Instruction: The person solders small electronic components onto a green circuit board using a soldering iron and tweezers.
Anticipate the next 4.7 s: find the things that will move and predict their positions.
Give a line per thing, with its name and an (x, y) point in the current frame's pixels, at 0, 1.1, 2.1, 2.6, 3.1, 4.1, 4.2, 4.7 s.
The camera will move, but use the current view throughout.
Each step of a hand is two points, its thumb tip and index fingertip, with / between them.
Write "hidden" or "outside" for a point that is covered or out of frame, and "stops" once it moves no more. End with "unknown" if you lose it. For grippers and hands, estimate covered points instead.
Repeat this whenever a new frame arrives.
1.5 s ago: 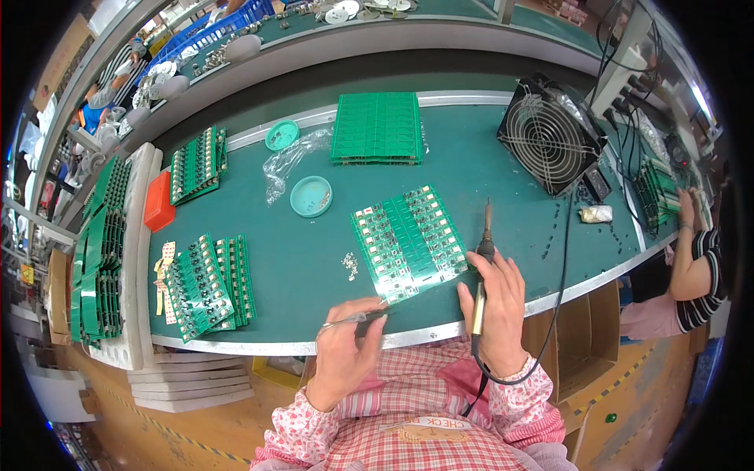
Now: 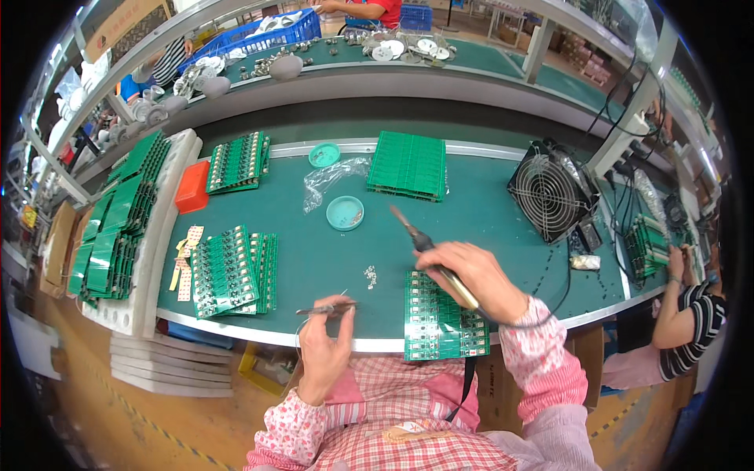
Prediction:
green circuit board panel: (445, 318) (440, 310) (440, 308) (438, 306) (451, 301) (443, 303) stops
soldering iron: (434, 259) (479, 299) (480, 302) (478, 300) (543, 287) (506, 309) stops
metal tweezers: (328, 310) (337, 294) (340, 295) (338, 294) (323, 297) (338, 297) stops
thin solder wire: (318, 311) (327, 295) (328, 297) (326, 296) (316, 294) (328, 297) stops
left hand: (350, 312)/(346, 302) (354, 297)/(353, 289) (354, 298)/(355, 289) (352, 296)/(353, 289) (342, 299)/(344, 294) (354, 299)/(353, 293) stops
right hand: (431, 288)/(422, 270) (458, 322)/(467, 297) (460, 321)/(468, 299) (459, 319)/(467, 297) (524, 307)/(533, 276) (490, 315)/(494, 301) stops

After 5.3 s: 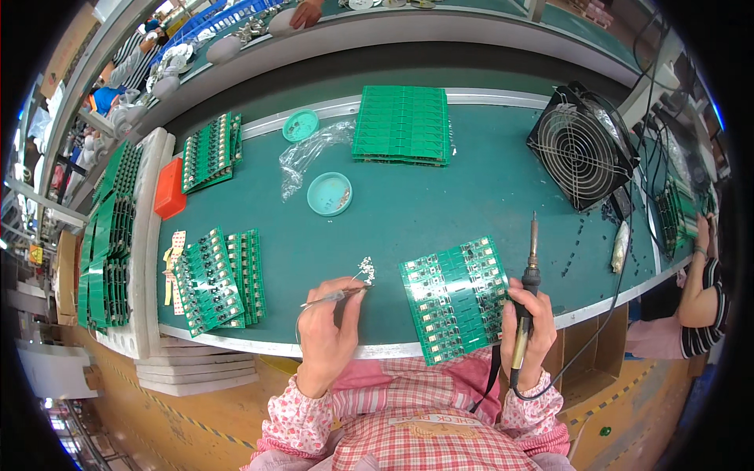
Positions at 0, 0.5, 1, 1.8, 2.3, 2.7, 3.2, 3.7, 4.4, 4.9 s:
soldering iron: (528, 297) (516, 298) (516, 301) (501, 312) (487, 312) (484, 312) (478, 307) (476, 318) stops
metal tweezers: (335, 296) (374, 280) (372, 285) (377, 283) stops
thin solder wire: (325, 296) (358, 284) stops
left hand: (357, 297)/(357, 289) (395, 284)/(397, 275) (390, 283)/(394, 277) (396, 284)/(399, 271) stops
right hand: (508, 305)/(514, 290) (496, 305)/(503, 290) (497, 306)/(503, 291) (482, 315)/(493, 301) (471, 324)/(478, 307) (470, 323)/(476, 307) (467, 308)/(471, 300) (454, 321)/(462, 309) (465, 315)/(469, 304) (459, 317)/(462, 307)

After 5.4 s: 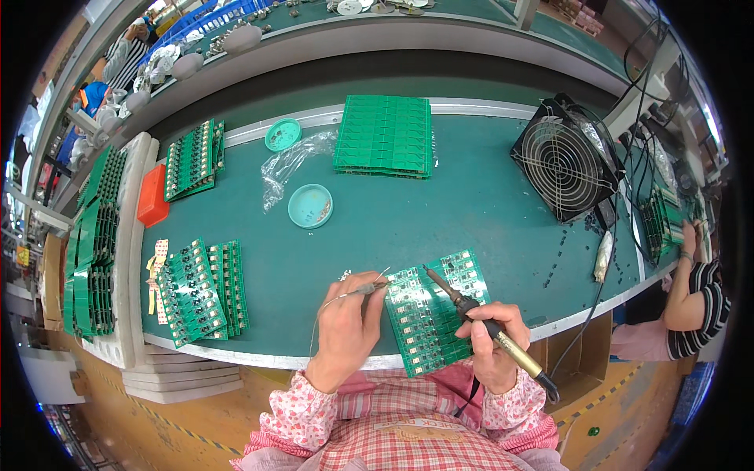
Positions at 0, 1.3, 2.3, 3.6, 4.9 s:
soldering iron: (484, 324) (497, 305) (496, 307) (488, 322) (465, 333)
metal tweezers: (359, 291) (308, 290) (308, 295) (360, 305) (364, 307)
thin solder wire: (339, 297) (304, 289) (305, 292) (340, 312) (343, 314)
left hand: (380, 292)/(379, 285) (331, 294)/(324, 285) (329, 295)/(325, 289) (380, 306)/(380, 294) (380, 304)/(382, 296)
right hand: (468, 323)/(471, 314) (478, 308)/(480, 301) (477, 310)/(479, 301) (469, 326)/(475, 313) (452, 332)/(456, 324)

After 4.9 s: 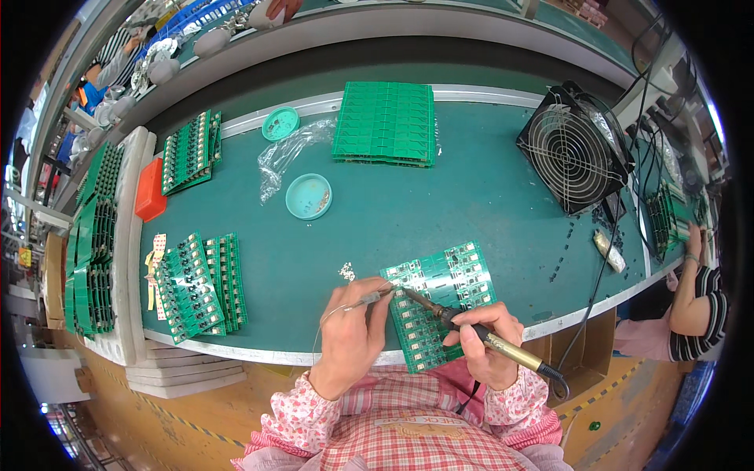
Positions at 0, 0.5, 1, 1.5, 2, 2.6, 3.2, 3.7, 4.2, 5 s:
soldering iron: (469, 329) (465, 335) (471, 335) (484, 332) (486, 328) (487, 328) (487, 330) (485, 331) (486, 332) (488, 348)
metal tweezers: (365, 300) (367, 299) (369, 299) (363, 298) (308, 289) (311, 286) (313, 288) (358, 308) (362, 309) (367, 309)
thin solder wire: (343, 307) (344, 306) (346, 305) (341, 305) (303, 288) (304, 288) (306, 289) (338, 313) (341, 316) (344, 315)
left hand: (382, 298)/(383, 289) (385, 299)/(385, 286) (384, 296)/(386, 287) (381, 299)/(380, 288) (327, 288)/(320, 281) (330, 286)/(324, 278) (329, 287)/(326, 280) (381, 310)/(380, 297) stops
right hand: (455, 327)/(460, 318) (443, 334)/(448, 323) (449, 336)/(454, 327) (467, 331)/(473, 322) (474, 331)/(478, 322) (476, 331)/(479, 323) (475, 332)/(479, 322) (469, 330)/(474, 322) (469, 332)/(474, 323) (476, 354)/(481, 341)

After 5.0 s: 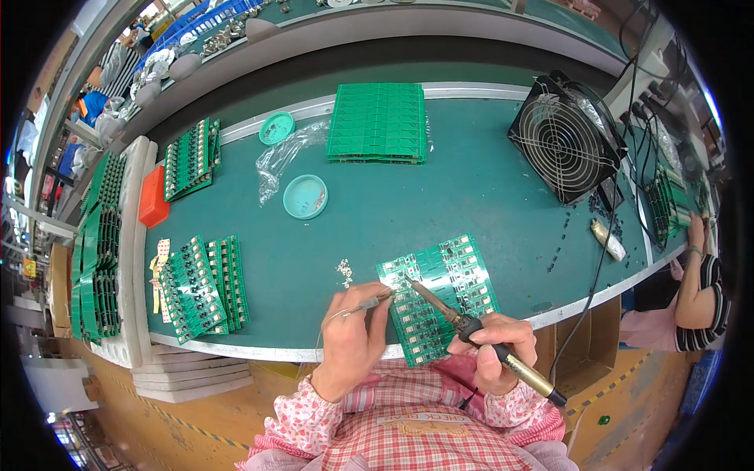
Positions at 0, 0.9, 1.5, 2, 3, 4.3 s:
soldering iron: (484, 339) (477, 331) (466, 332) (465, 338) (453, 308) (478, 284)
metal tweezers: (365, 305) (368, 305) (370, 305) (371, 306) (385, 322) (309, 295)
thin solder wire: (343, 311) (344, 311) (346, 310) (346, 312) (349, 328) (298, 298)
right hand: (472, 346)/(477, 332) (464, 336)/(467, 326) (449, 333)/(453, 323) (444, 342)/(445, 335) (437, 321)/(429, 301) (439, 317)/(461, 273)

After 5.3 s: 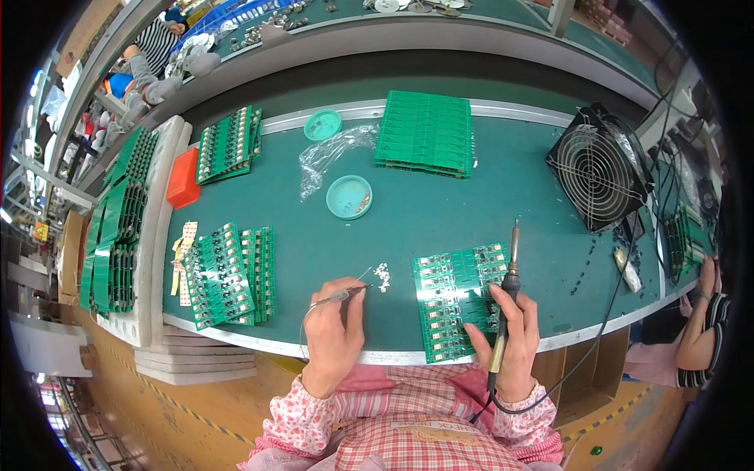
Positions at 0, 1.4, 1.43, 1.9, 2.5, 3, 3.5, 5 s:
soldering iron: (507, 301) (525, 336) (524, 336) (508, 349) (501, 342) (492, 338) (484, 347) (506, 343)
metal tweezers: (339, 296) (393, 305) (393, 305) (394, 306) (397, 305) (398, 306) (398, 305) (338, 288)
thin solder wire: (328, 297) (370, 308) (370, 308) (372, 308) (373, 307) (374, 308) (373, 308) (332, 290)
left hand: (355, 295)/(356, 288) (409, 306)/(414, 296) unknown
right hand: (468, 328)/(496, 290) (508, 340)/(514, 326) (508, 341)/(513, 327) (495, 361)/(499, 345) (492, 345)/(492, 337) (475, 338)/(478, 332) (462, 349)/(467, 341) (496, 343)/(497, 338)

